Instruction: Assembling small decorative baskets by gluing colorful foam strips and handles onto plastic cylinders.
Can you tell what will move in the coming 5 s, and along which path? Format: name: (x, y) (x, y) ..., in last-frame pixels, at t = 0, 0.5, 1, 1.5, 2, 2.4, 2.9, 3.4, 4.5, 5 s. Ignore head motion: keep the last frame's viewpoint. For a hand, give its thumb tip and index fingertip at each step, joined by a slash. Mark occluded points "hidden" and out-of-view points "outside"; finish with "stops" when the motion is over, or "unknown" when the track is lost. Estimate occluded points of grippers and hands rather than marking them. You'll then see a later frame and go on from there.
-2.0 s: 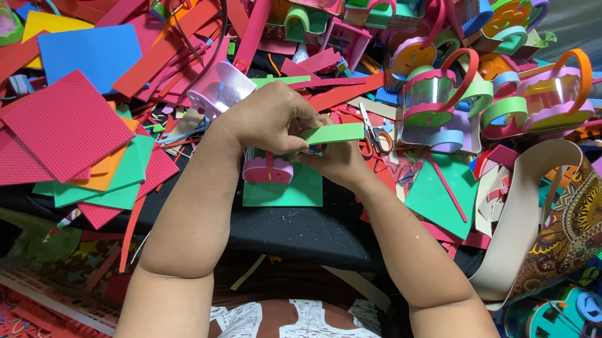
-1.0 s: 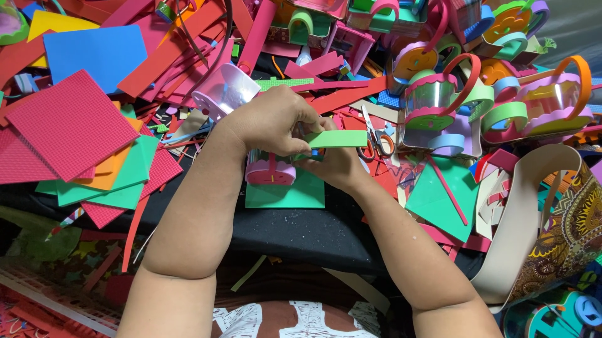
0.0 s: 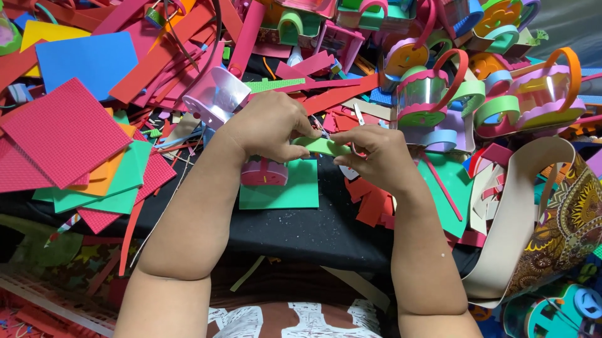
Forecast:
light green foam strip: (323, 146) (313, 146) (311, 141) (310, 143) (306, 147) (307, 150) (307, 145) (300, 143) (313, 132) (314, 120)
white glue bottle: (348, 170) (348, 170) (348, 170) (348, 170) (348, 170) (348, 170) (348, 170) (348, 170) (400, 112) (466, 78)
left hand: (308, 149)/(316, 134) (309, 151)/(315, 135) (304, 147)/(311, 131) (305, 146)/(308, 133) (314, 138)/(322, 134) (316, 144)/(325, 141) (317, 159)/(322, 149) (316, 154)/(321, 150) (296, 142)/(330, 111) (292, 135)/(299, 138)
right hand: (335, 157)/(331, 138) (322, 161)/(317, 142) (318, 157)/(315, 139) (316, 159)/(312, 141) (318, 159)/(316, 143) (318, 160)/(316, 143) (317, 161)/(318, 146) (377, 131)/(380, 124) (396, 110)/(407, 98) (482, 81)/(484, 32)

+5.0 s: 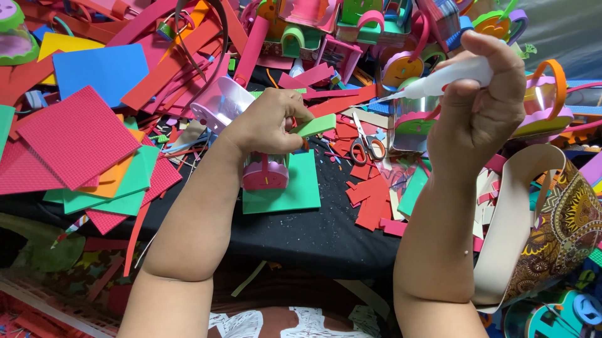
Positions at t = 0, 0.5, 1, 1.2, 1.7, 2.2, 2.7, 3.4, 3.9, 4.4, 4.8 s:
white glue bottle: (450, 78) (400, 50) (402, 56) (401, 57) (386, 60) (384, 60) (385, 62) (385, 61) (388, 58) (391, 55) (386, 56)
right hand: (468, 85)/(469, 42) (428, 48)/(418, 15) (440, 45)/(425, 21) (438, 48)/(427, 20) (424, 45)/(410, 24) (422, 43)/(410, 23) (422, 46)/(409, 24) (424, 43)/(410, 26) (424, 40)/(411, 22) (431, 37)/(417, 20) (427, 37)/(411, 21)

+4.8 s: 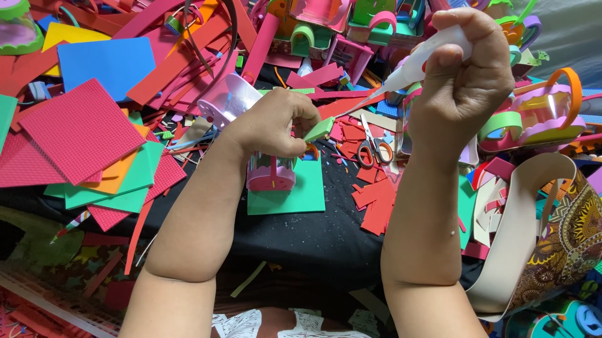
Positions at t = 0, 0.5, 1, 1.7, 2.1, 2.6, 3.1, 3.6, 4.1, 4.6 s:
light green foam strip: (318, 131) (325, 134) (331, 135) (326, 149) (325, 150) (319, 150) stops
white glue bottle: (429, 57) (463, 73) (378, 144) (360, 148) (347, 137) stops
left hand: (300, 148)/(315, 140) (309, 150)/(312, 150) (312, 147)/(333, 126) (313, 150)/(330, 140) (314, 153)/(332, 142) (305, 147)/(318, 143) stops
right hand: (457, 39)/(437, 21) (489, 56)/(491, 58) (366, 146)/(368, 133) (345, 166)/(350, 147) (350, 162)/(351, 146) (327, 163)/(326, 141) (321, 166)/(319, 150) stops

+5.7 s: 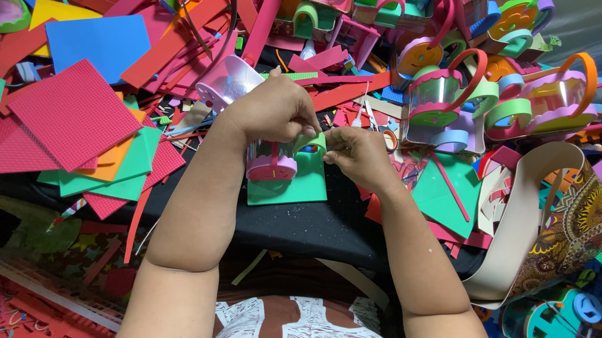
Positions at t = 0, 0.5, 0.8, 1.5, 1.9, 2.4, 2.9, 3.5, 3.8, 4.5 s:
left hand: (312, 132)/(322, 132) (296, 67)/(317, 81) (326, 131)/(328, 125) (317, 144)/(319, 142) (314, 142)/(316, 141) (318, 143)/(328, 136) (318, 138)/(325, 138) (288, 41)/(288, 49) (295, 47)/(291, 53) (304, 57)/(298, 60)
right hand: (326, 155)/(322, 141) (325, 157)/(320, 142) (324, 157)/(320, 141) (324, 158)/(321, 143) (321, 158)/(321, 145) (324, 159)/(324, 141) (323, 158)/(323, 140) (309, 145)/(304, 128) (314, 140)/(303, 134) (315, 140)/(302, 135)

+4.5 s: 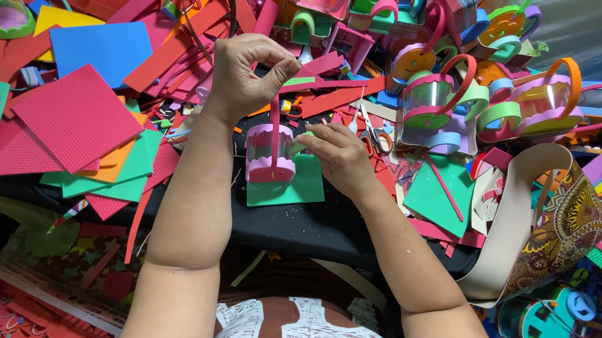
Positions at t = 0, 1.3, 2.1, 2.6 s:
left hand: (302, 62)/(296, 64) (305, 68)/(298, 67) (304, 69)/(297, 67) (271, 114)/(282, 102)
right hand: (313, 142)/(300, 137) (314, 163)/(318, 143) (311, 172)/(314, 148) (343, 140)/(348, 116)

